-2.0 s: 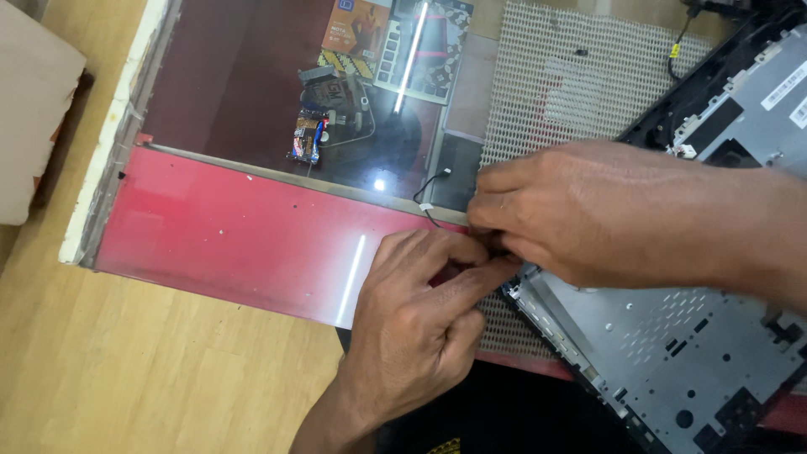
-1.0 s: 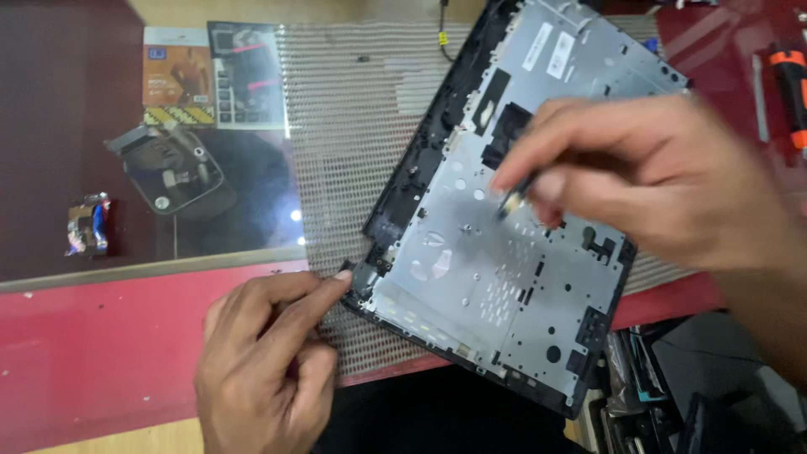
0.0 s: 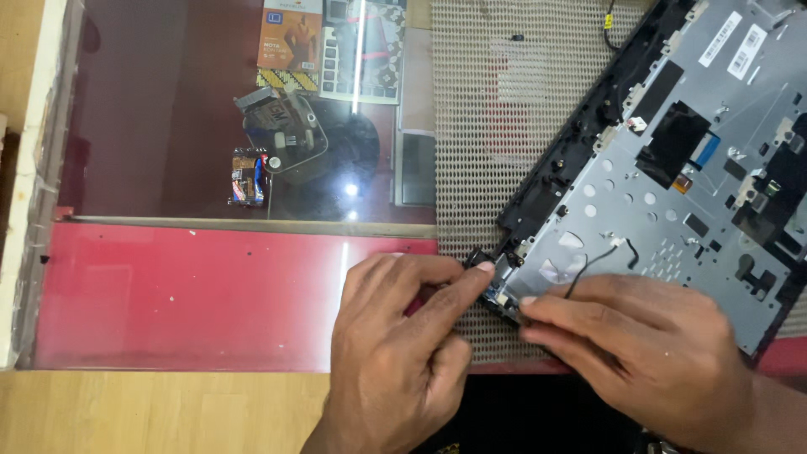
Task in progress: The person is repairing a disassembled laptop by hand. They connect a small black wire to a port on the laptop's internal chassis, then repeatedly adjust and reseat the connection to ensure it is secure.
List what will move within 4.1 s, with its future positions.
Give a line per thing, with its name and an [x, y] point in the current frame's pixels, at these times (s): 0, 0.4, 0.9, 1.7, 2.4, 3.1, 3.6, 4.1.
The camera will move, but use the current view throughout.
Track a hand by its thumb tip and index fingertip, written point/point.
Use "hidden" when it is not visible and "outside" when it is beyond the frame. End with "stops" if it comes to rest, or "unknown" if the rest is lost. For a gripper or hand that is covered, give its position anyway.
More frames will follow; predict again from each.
thin black wire with small circuit board: [571, 285] [560, 285] [556, 279] [547, 281] [570, 281] [505, 195] [482, 202] [479, 205]
right hand: [525, 339]/[528, 306] [522, 346]/[522, 307] [521, 341]/[521, 302] [529, 359]/[509, 298] [550, 346]/[530, 306] [521, 242]/[501, 240] [505, 244]/[479, 238] [505, 245]/[477, 238]

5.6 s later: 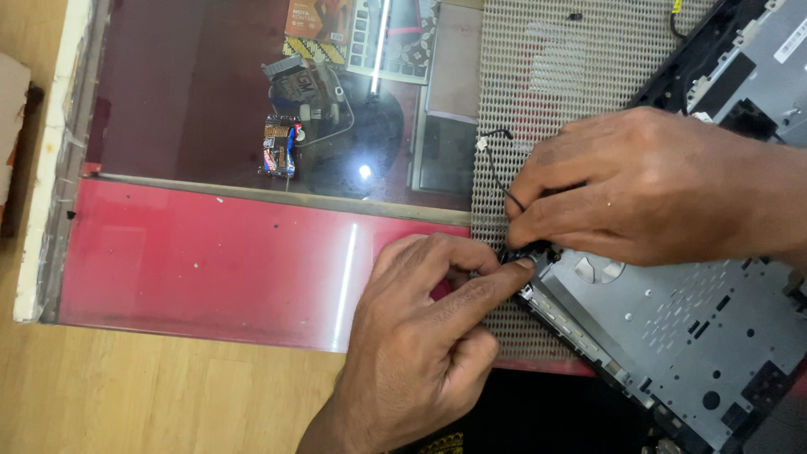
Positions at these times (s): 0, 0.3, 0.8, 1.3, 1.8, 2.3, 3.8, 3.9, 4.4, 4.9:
thin black wire with small circuit board: [513, 201] [510, 202] [547, 176] [551, 208] [551, 214] [583, 190] [613, 189] [611, 208] [732, 285] [603, 220]
left hand: [470, 317]/[526, 266] [470, 316]/[531, 267] [466, 315]/[521, 263] [461, 317]/[525, 265] [468, 311]/[521, 261] [468, 318]/[535, 267] [473, 303]/[535, 268] [468, 303]/[532, 270] [463, 319]/[533, 279] [467, 325]/[540, 284]
right hand: [541, 234]/[515, 235] [532, 236]/[512, 240] [558, 227]/[531, 212] [562, 257]/[538, 248] [567, 272]/[543, 241] [585, 234]/[575, 211] [625, 233]/[592, 183] [612, 233]/[601, 182] [712, 332]/[731, 292] [620, 239]/[624, 214]

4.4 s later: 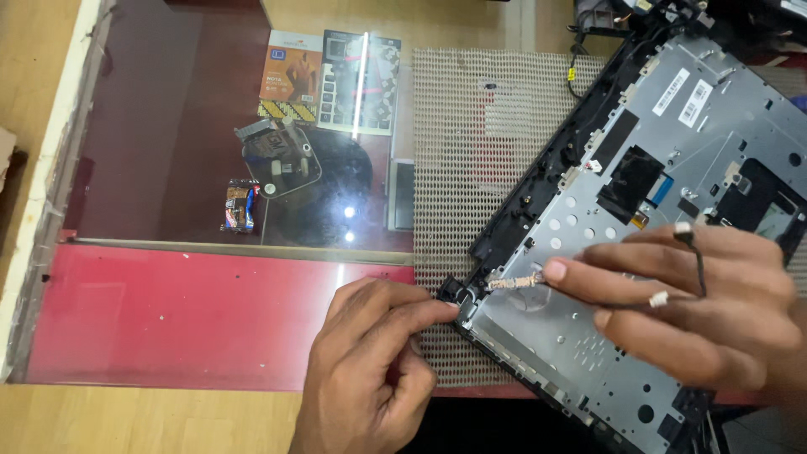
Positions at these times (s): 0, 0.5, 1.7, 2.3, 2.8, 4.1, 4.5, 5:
thin black wire with small circuit board: [605, 303] [518, 254] [489, 270] [485, 271] [485, 272] [481, 274] [497, 263] [498, 267]
left hand: [397, 348]/[448, 308] [398, 353]/[452, 312] [401, 351]/[444, 312] [399, 344]/[444, 303] [399, 346]/[445, 305] [408, 338]/[451, 298] [423, 331]/[456, 294] [419, 326]/[456, 287]
right hand: [602, 344]/[598, 309] [533, 269]/[533, 248] [495, 280]/[484, 267] [494, 288]/[493, 285] [497, 286]/[485, 284] [488, 289]/[480, 273] [522, 284]/[494, 251] [521, 293]/[504, 278]

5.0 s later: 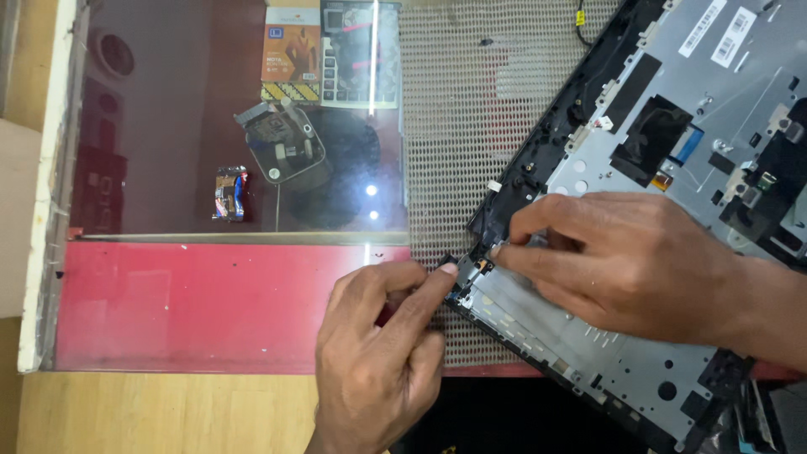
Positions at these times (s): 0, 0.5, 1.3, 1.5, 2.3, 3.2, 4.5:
thin black wire with small circuit board: [498, 245] [489, 238] [489, 221] [502, 202] [534, 206] [432, 152] [404, 279]
left hand: [411, 311]/[447, 270] [409, 319]/[450, 275] [433, 298]/[450, 259] [422, 298]/[454, 255] [534, 216]/[544, 195] [439, 134]/[451, 103] [392, 293]/[397, 279]
right hand: [524, 271]/[505, 256] [509, 223]/[487, 222] [513, 221]/[506, 204] [529, 198]/[522, 172] [557, 202]/[570, 174] outside [478, 274]/[442, 254]

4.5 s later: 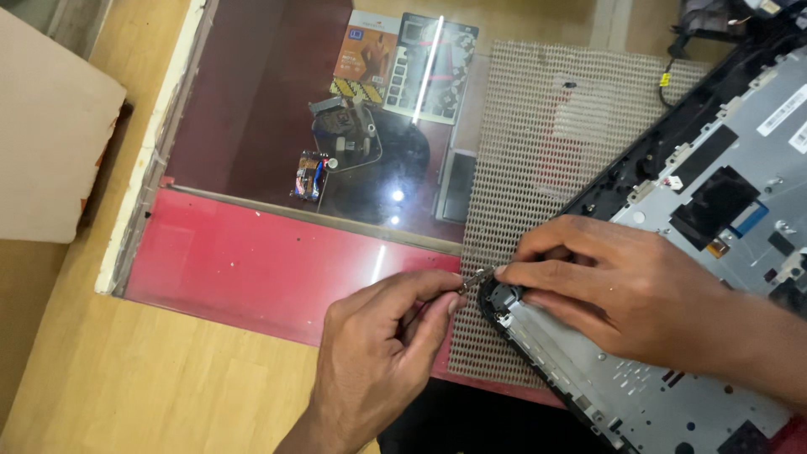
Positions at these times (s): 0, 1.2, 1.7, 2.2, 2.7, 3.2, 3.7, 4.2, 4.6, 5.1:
thin black wire with small circuit board: [463, 288] [486, 299] [498, 303] [487, 298] [470, 290] [470, 298] [478, 287] [553, 273] [629, 241] [542, 266]
left hand: [453, 299]/[460, 286] [476, 319]/[486, 301] [478, 312]/[494, 303] [473, 305]/[478, 296] [450, 300]/[456, 285] [453, 305]/[463, 300] [444, 300]/[470, 298] [531, 310]/[531, 297] [585, 350]/[556, 306] [444, 321]/[485, 284]
right hand: [531, 299]/[502, 273] [534, 296]/[514, 280] [545, 286]/[515, 276] [540, 296]/[521, 276] [541, 295]/[521, 278] [533, 305]/[520, 276] [533, 298]/[514, 269] [542, 295]/[519, 262] [615, 267]/[605, 247] [553, 279]/[530, 251]

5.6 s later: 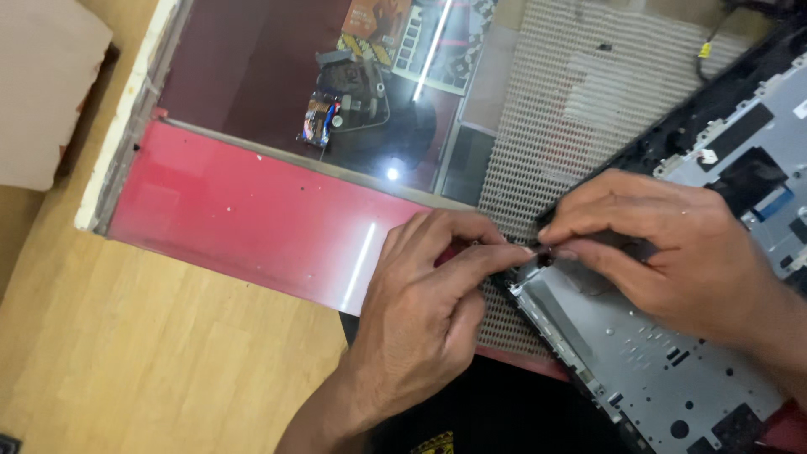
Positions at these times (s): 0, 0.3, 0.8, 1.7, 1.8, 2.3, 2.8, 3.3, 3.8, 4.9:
left hand: [465, 291]/[527, 254] [478, 276]/[524, 254] [480, 278]/[521, 254] [483, 276]/[526, 249] [480, 282]/[525, 249] stops

